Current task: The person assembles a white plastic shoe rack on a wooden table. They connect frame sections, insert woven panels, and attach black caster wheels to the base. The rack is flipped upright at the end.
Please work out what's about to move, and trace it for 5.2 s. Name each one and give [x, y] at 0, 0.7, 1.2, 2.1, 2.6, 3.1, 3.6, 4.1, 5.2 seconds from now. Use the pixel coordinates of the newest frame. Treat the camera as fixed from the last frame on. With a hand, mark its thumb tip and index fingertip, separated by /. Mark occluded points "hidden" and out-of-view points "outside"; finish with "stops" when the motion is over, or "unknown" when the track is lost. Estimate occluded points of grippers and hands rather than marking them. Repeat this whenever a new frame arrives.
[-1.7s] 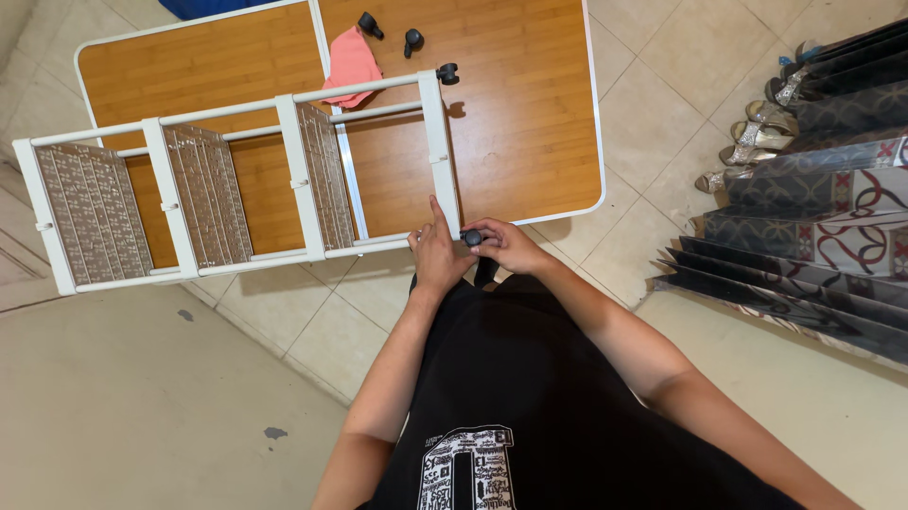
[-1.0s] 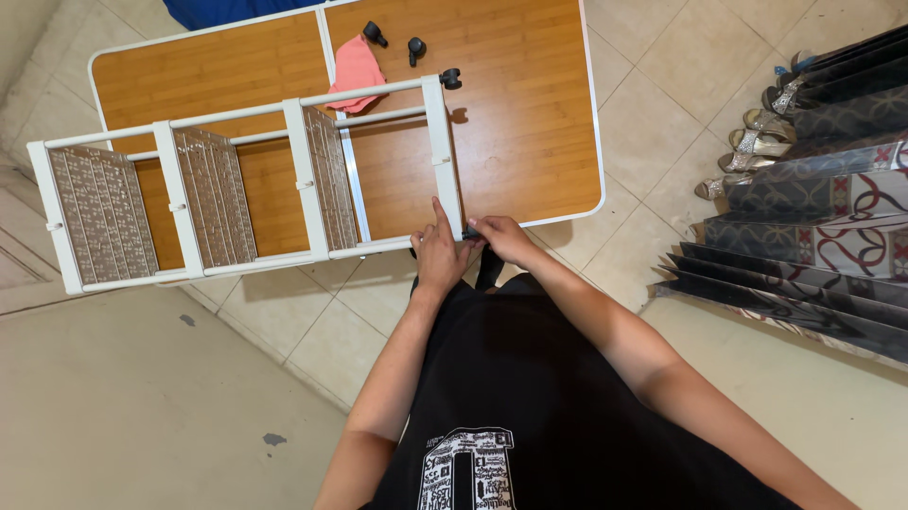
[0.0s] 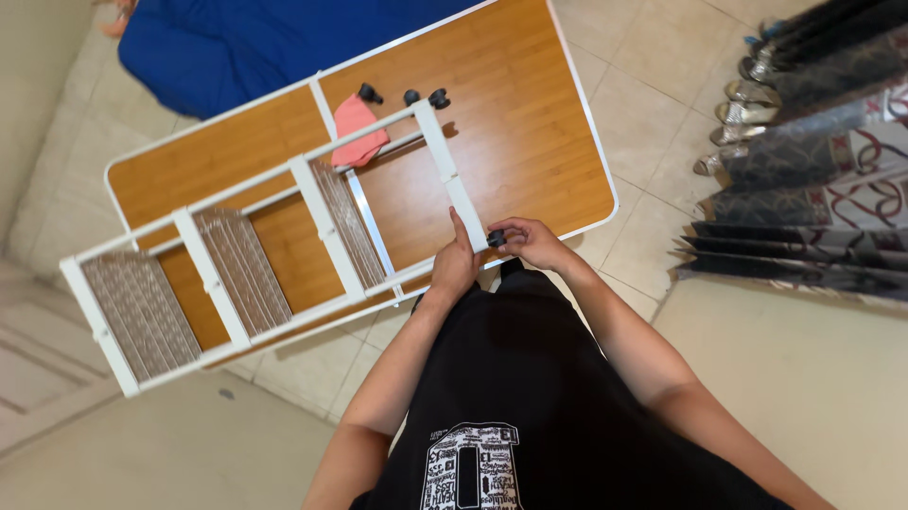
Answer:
white plastic shoe rack: [281, 245] [276, 251] [277, 265] [278, 255] [281, 254] [278, 256] stops
black caster wheel: [495, 238] [489, 241] [491, 253] [496, 247] [497, 250] [496, 248] [497, 252] [493, 250] [497, 257]
left hand: [479, 249]/[446, 208] [474, 258]/[439, 209] [473, 268]/[443, 217] [480, 269]/[476, 218] [482, 270]/[479, 220] [484, 270]/[480, 220] [485, 266]/[474, 212] [496, 263]/[479, 208] [485, 265]/[478, 207]
right hand: [501, 250]/[490, 229] [492, 238]/[488, 235] [497, 254]/[488, 246] [497, 235]/[495, 239] [495, 235]/[492, 241] [500, 257]/[488, 240] [502, 264]/[489, 240] [498, 261]/[490, 246] [506, 271]/[491, 249]

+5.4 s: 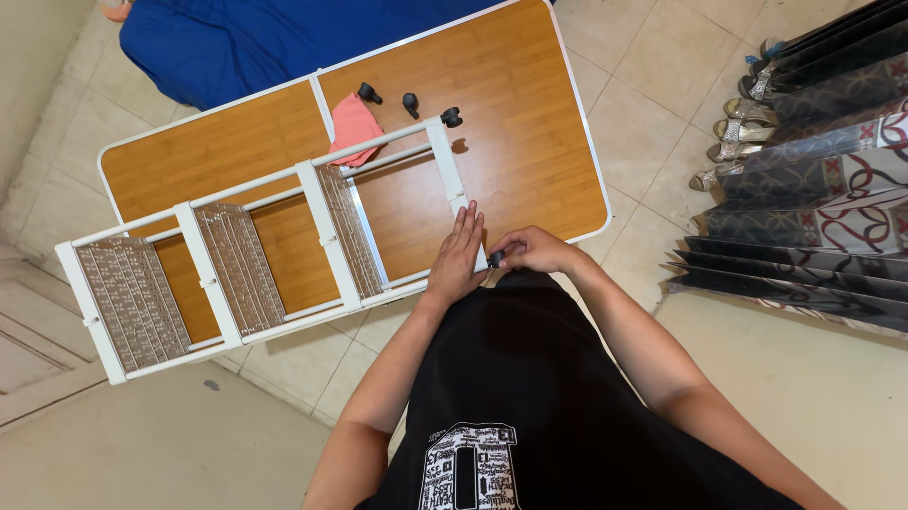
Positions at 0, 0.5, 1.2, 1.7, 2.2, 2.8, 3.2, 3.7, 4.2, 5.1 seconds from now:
right hand: [502, 264]/[492, 254] [492, 252]/[492, 248] [508, 279]/[497, 255] [497, 246]/[505, 263] [493, 239]/[503, 265] [494, 242]/[491, 253] [497, 269]/[490, 250] [496, 246]/[509, 270] [502, 263]/[493, 252] [499, 263]/[493, 246]

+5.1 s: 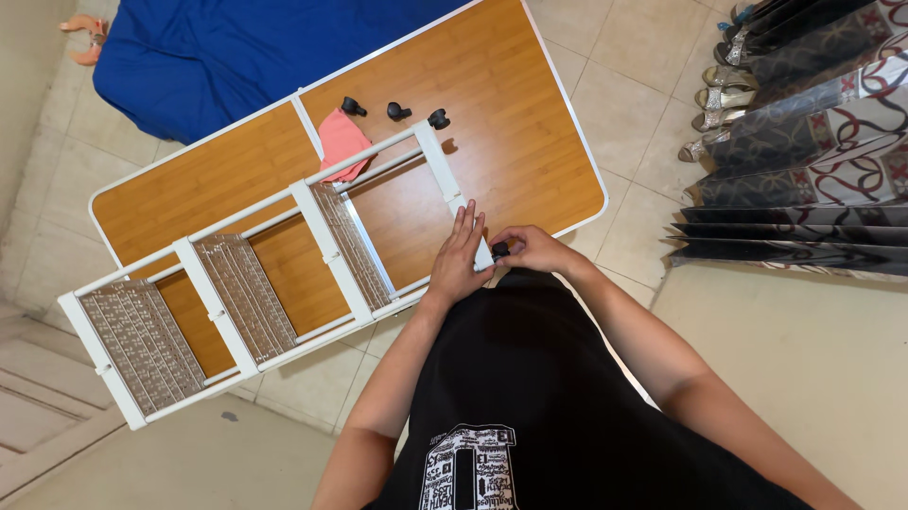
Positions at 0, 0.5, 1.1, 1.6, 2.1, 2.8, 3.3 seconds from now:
left hand: [491, 268]/[482, 211] [482, 269]/[478, 210] [481, 270]/[477, 212] [477, 266]/[476, 215] [437, 147]/[425, 114] [437, 158]/[430, 136] [438, 158]/[431, 134]
right hand: [500, 262]/[491, 246] [504, 273]/[504, 258] [492, 250]/[500, 263] [511, 208]/[505, 213] [467, 129]/[460, 101] [440, 127]/[444, 132] [446, 145]/[447, 141]

